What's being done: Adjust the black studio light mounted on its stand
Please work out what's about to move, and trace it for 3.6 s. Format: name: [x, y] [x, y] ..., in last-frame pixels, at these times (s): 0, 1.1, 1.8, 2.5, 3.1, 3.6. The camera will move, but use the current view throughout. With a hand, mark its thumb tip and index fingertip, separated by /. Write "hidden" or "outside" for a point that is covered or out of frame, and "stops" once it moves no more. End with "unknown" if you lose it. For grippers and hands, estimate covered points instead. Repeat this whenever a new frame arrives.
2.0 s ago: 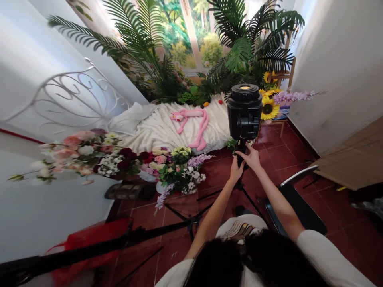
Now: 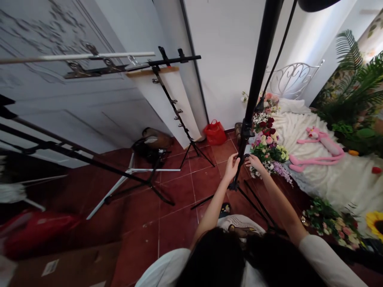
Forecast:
black studio lamp with dome reflector: [317, 5] [317, 1] [313, 10] [294, 40] [297, 42] [283, 41]
left hand: [239, 159]/[238, 155] [239, 157]/[240, 154] [239, 158]/[239, 153] [241, 161]/[240, 155] [242, 161]/[240, 155] [251, 180]/[250, 179]
right hand: [247, 156]/[246, 157] [248, 157]/[248, 154] [241, 141]/[244, 122] [247, 155]/[245, 147] [246, 152]/[249, 152] [265, 171]/[265, 173]

